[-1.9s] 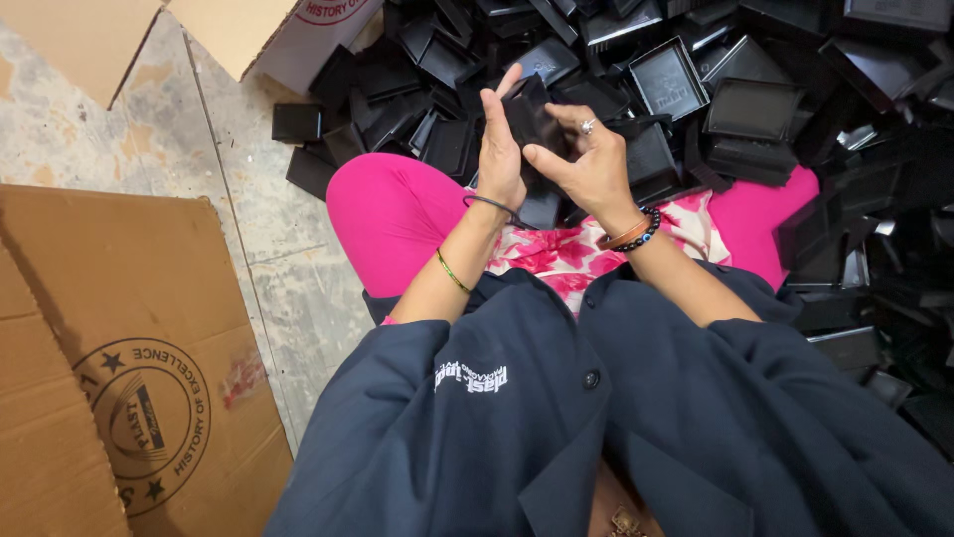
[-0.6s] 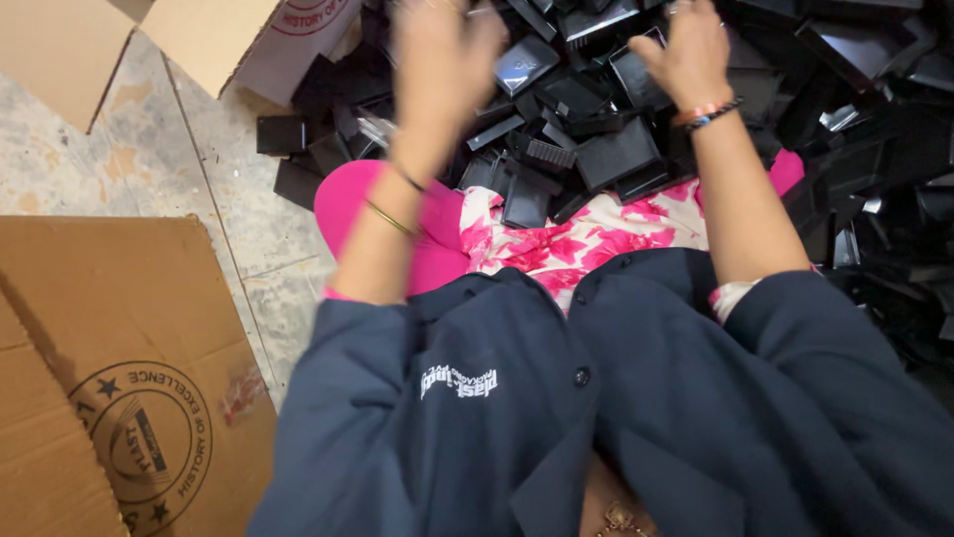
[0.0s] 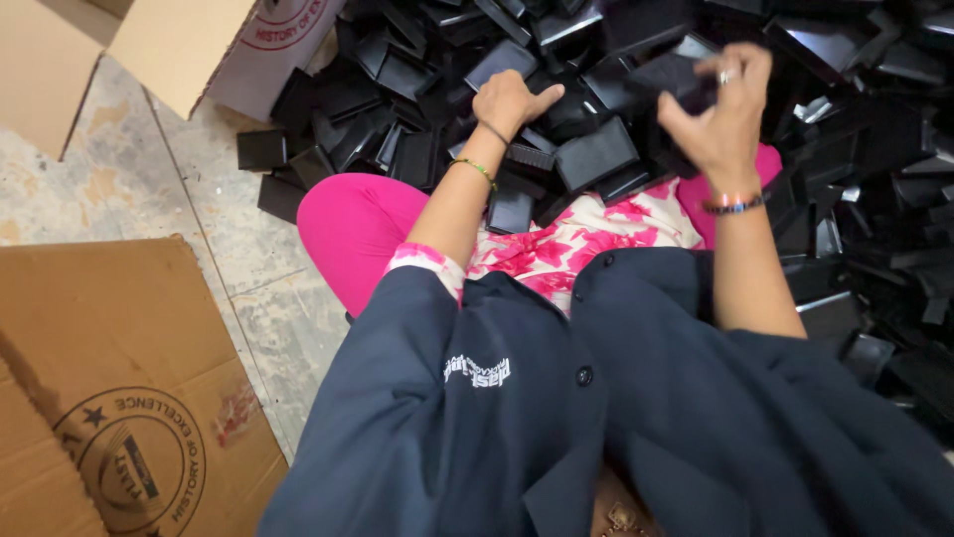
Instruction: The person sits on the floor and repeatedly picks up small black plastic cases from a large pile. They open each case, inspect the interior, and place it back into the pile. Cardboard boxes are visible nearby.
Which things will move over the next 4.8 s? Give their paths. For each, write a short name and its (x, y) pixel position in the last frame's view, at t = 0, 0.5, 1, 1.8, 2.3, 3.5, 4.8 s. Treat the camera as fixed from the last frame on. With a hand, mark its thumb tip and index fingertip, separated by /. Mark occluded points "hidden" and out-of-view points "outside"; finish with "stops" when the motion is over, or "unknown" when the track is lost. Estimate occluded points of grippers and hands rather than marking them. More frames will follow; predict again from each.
black ribbed case half: (671, 82) (650, 76) (519, 105) (514, 129) hidden hidden hidden
black case lid: hidden (524, 90) (484, 81) (511, 144) hidden hidden hidden
black ribbed case half: hidden hidden (567, 83) (567, 83) (556, 78) (611, 100) (508, 145)
black case lid: hidden hidden hidden hidden hidden (531, 146) (497, 150)
left hand: (557, 86)/(516, 91) (509, 61)/(484, 47) (448, 79)/(498, 60) (504, 119)/(491, 105) (420, 48)/(409, 0) (532, 155)/(537, 121) (510, 154)/(499, 128)
right hand: (672, 106)/(699, 72) (639, 110)/(675, 80) (523, 150)/(538, 104) (525, 168)/(529, 141) (553, 76)/(529, 48) (597, 144)/(617, 107) (523, 172)/(522, 145)

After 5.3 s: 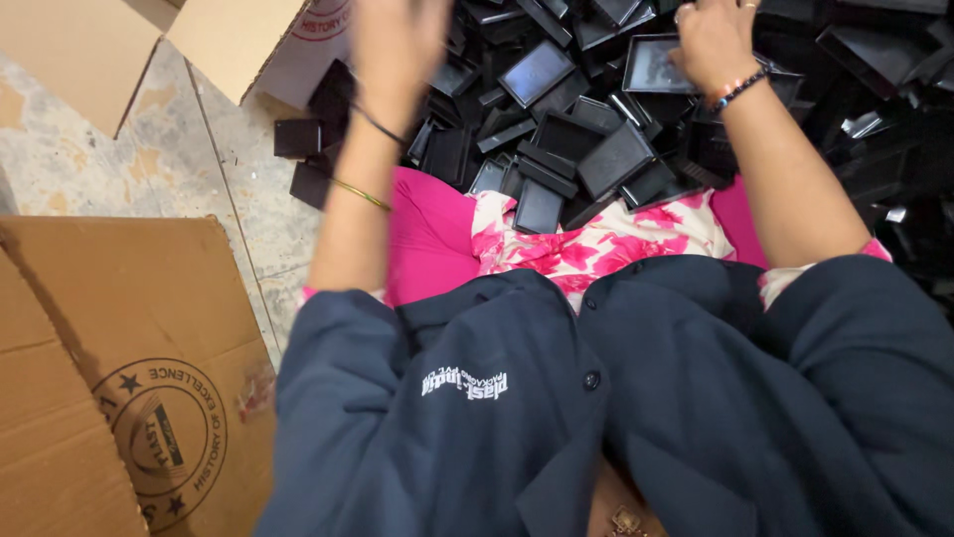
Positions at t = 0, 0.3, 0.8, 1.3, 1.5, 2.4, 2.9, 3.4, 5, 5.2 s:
black ribbed case half: (662, 77) (660, 86) (612, 131) (575, 109) (565, 132) (557, 137) (547, 141) hidden hidden hidden
black case lid: hidden hidden (566, 145) (540, 97) (532, 132) (541, 137) (541, 155) hidden hidden hidden
black ribbed case half: hidden hidden hidden hidden hidden hidden hidden (641, 171) (553, 118) (546, 118)
left hand: (427, 13)/(413, 19) (546, 133)/(557, 111) (550, 146)/(559, 128) (556, 151)/(546, 126) (512, 111)/(542, 111) (524, 97)/(552, 114) (526, 129)/(502, 121) (488, 39)/(473, 14) (518, 90)/(547, 86) (510, 73)/(550, 93)

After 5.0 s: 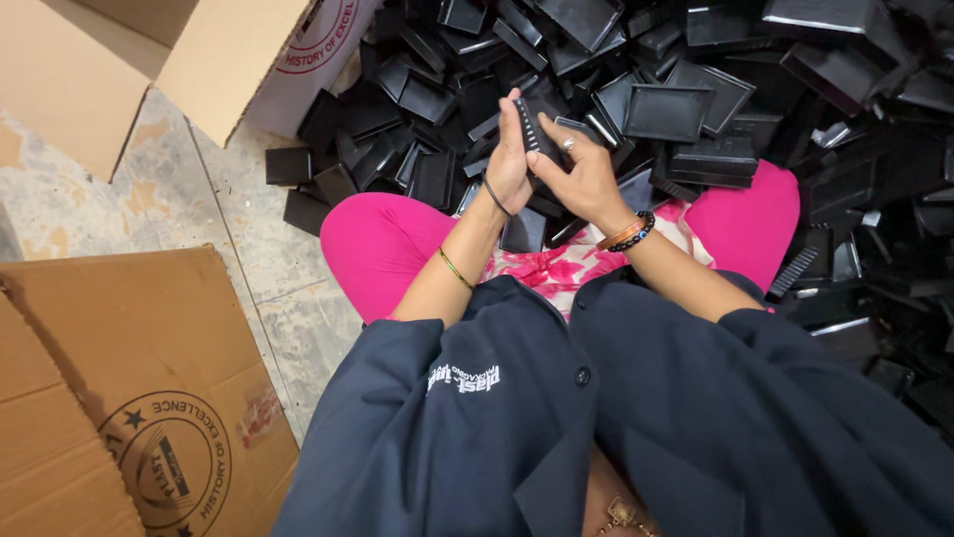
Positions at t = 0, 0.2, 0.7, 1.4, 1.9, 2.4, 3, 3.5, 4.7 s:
black ribbed case half: (537, 134) (530, 135) (319, 32) hidden hidden hidden hidden hidden hidden
black case lid: hidden hidden hidden (480, 98) (467, 120) (512, 112) (519, 117) (514, 122) (495, 124)
black ribbed case half: hidden hidden hidden (628, 10) (631, 27) (621, 20) (544, 92) (529, 117) (508, 117)
left hand: (502, 108)/(530, 103) (493, 93)/(534, 110) (307, 49)/(295, 41) (492, 96)/(468, 87) (427, 92)/(470, 81) (470, 63)/(515, 59) (493, 77)/(534, 75) (491, 77)/(532, 97) (458, 96)/(497, 75)
right hand: (531, 162)/(543, 112) (535, 175)/(551, 124) (570, 72)/(581, 36) (604, 4)/outside (631, 70)/outside (602, 52)/outside (549, 141)/(556, 96) (530, 179)/(552, 115) (510, 175)/(529, 127)

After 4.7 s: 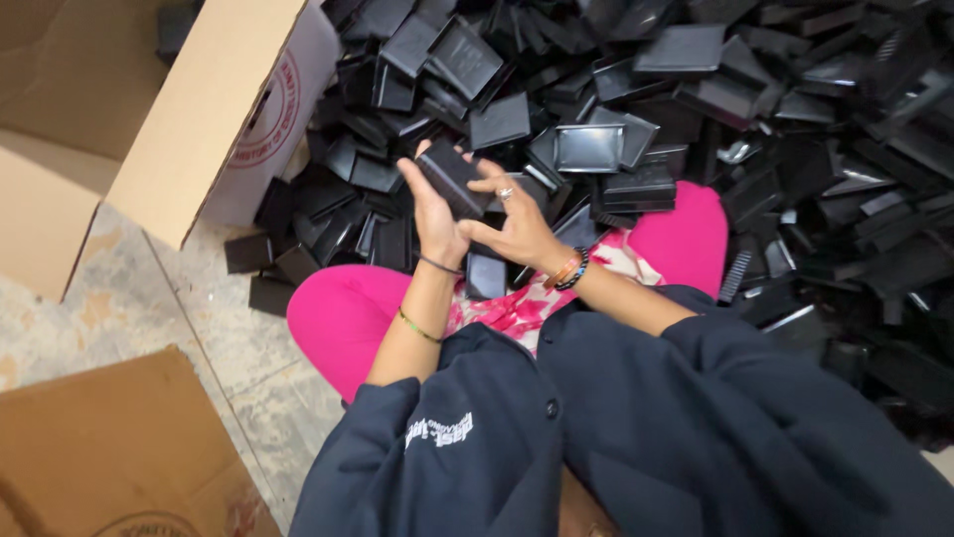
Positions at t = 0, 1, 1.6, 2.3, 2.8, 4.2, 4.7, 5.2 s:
black case lid: (444, 185) (463, 193) (459, 192) hidden hidden hidden hidden hidden
black ribbed case half: (455, 178) (473, 190) (469, 187) hidden hidden hidden hidden hidden
black ribbed case half: (499, 121) (499, 121) (499, 121) (496, 126) (527, 129) (475, 176) hidden hidden
black case lid: hidden hidden hidden hidden (400, 162) (470, 190) hidden hidden
left hand: (405, 166)/(438, 142) (433, 161)/(451, 155) (425, 162)/(467, 166) (186, 75)/(104, 77) (402, 172)/(385, 160) (433, 171)/(438, 157) unknown
right hand: (466, 229)/(475, 184) (478, 222)/(483, 180) (481, 222)/(487, 176) (508, 151)/(495, 107) (529, 157)/(552, 123) (490, 204)/(498, 188) unknown

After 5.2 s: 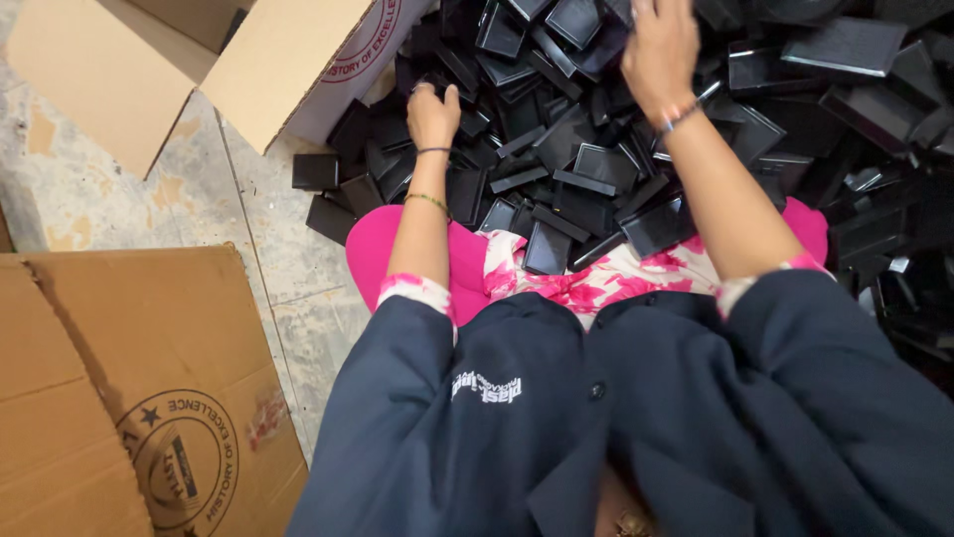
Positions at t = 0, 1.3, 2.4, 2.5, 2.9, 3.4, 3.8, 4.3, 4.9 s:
black ribbed case half: (614, 42) (544, 128) hidden hidden hidden hidden hidden hidden hidden
black case lid: (435, 84) (517, 142) hidden hidden hidden hidden hidden hidden hidden
black case lid: hidden hidden hidden hidden (461, 8) (469, 60) (489, 140) (531, 143) (532, 130)
black ribbed case half: hidden hidden hidden hidden (617, 93) (646, 108) (652, 116) (551, 140) (546, 133)
left hand: (458, 72)/(437, 79) (465, 95)/(525, 82) unknown
right hand: (631, 19)/outside (537, 154)/(556, 107) (601, 68)/(593, 38) (606, 56)/(597, 27) (617, 83)/(620, 49) (622, 128)/(667, 60) (632, 141)/(654, 90) (547, 166)/(562, 124) (543, 179)/(554, 136)

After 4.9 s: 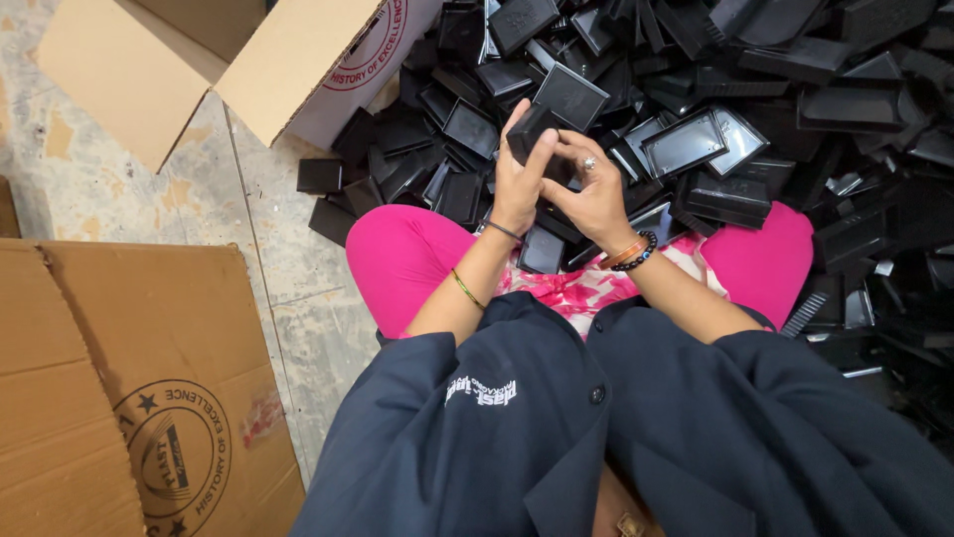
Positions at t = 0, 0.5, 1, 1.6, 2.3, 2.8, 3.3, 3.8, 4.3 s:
black case lid: (529, 139) (509, 146) hidden hidden hidden hidden hidden hidden hidden
black ribbed case half: (543, 142) (519, 143) hidden hidden hidden hidden hidden hidden hidden
black ribbed case half: hidden hidden (564, 94) (668, 132) (542, 152) (550, 156) (564, 141) outside hidden
black case lid: hidden hidden hidden (442, 106) (515, 152) (539, 158) (556, 136) outside hidden
left hand: (534, 136)/(526, 107) (519, 134)/(507, 103) (441, 44)/(421, 32) (455, 118)/(441, 108) (482, 123)/(499, 103) (524, 126)/(532, 110) (553, 123)/(543, 104) outside (358, 245)/(371, 259)
right hand: (539, 186)/(550, 145) (530, 173)/(535, 151) (562, 125)/(569, 52) (654, 154)/(684, 115) (532, 177)/(546, 133) (544, 182)/(552, 142) (583, 160)/(585, 139) (577, 158)/(587, 128) (503, 239)/(491, 212)

